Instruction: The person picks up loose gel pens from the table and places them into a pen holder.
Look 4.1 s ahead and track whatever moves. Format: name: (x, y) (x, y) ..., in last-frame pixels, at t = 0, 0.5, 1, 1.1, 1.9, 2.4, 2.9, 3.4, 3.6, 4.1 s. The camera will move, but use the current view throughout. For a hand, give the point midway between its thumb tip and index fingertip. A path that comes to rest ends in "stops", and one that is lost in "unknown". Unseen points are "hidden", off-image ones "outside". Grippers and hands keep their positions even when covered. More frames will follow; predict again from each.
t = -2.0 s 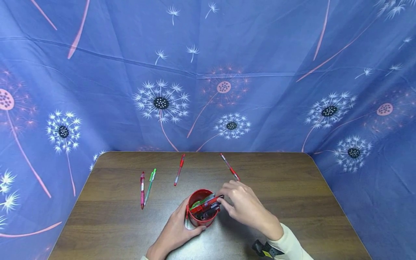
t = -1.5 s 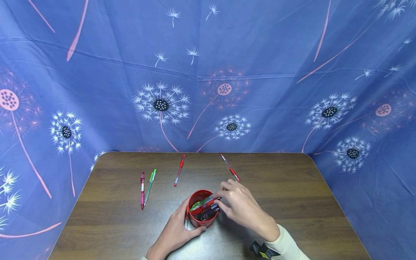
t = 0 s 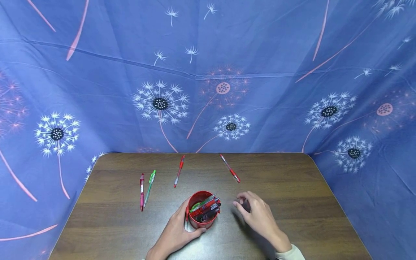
red gel pen: (230, 168) (230, 168) (230, 168) (230, 168) (231, 169) (231, 173) (237, 180) (238, 185) (238, 184) (232, 184)
right hand: (240, 204) (248, 199) (243, 185) (242, 183) (241, 181) (245, 185) (252, 190) (258, 193) (259, 190) (255, 186)

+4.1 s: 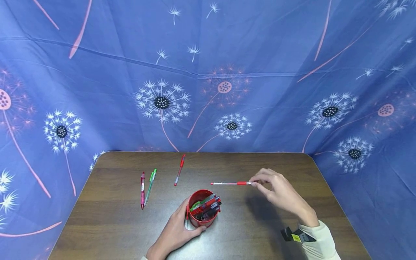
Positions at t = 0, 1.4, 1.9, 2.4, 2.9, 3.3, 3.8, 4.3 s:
red gel pen: (233, 183) (208, 196) (206, 200) stops
right hand: (256, 185) (222, 191) (217, 195) (214, 199) (214, 198) (219, 192) (234, 196) (227, 185)

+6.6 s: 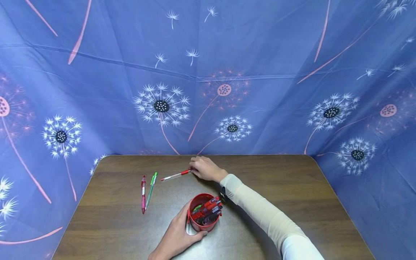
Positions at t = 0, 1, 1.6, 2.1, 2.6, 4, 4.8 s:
red gel pen: (177, 175) (192, 182) (201, 182) (213, 182) (232, 187) (216, 213) (209, 219)
right hand: (194, 172) (209, 182) (219, 184) (231, 186) (252, 190) (233, 209) (218, 217)

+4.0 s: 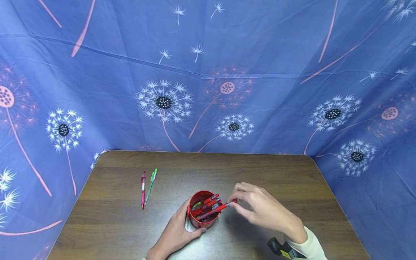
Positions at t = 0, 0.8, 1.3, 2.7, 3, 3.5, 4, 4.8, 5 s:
red gel pen: (216, 210) (209, 215) stops
right hand: (233, 207) (217, 214) (218, 218) (241, 200) (232, 191) (203, 179) (172, 178) (158, 179) (159, 181)

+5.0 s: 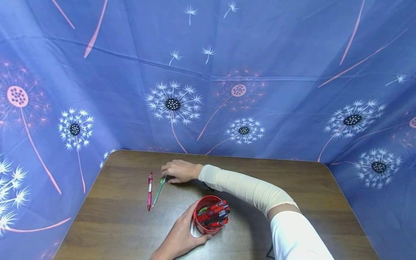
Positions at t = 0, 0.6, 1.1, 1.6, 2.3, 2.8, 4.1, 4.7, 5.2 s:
green gel pen: (159, 191) (162, 190) (168, 187) (174, 187) (193, 186) (212, 186) (233, 202) (221, 214) (218, 218)
right hand: (166, 182) (172, 183) (181, 182) (189, 184) (207, 186) (227, 188) (252, 203) (234, 215) (227, 217)

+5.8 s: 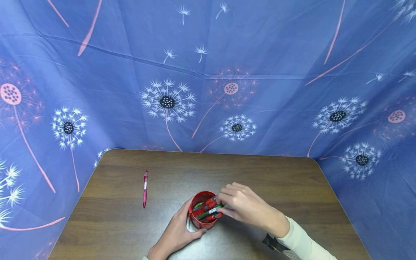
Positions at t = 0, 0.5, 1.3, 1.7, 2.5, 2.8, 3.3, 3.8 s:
right hand: (221, 210) (224, 208) (221, 180) (202, 176) (177, 175) (168, 179) (154, 182) (154, 181)

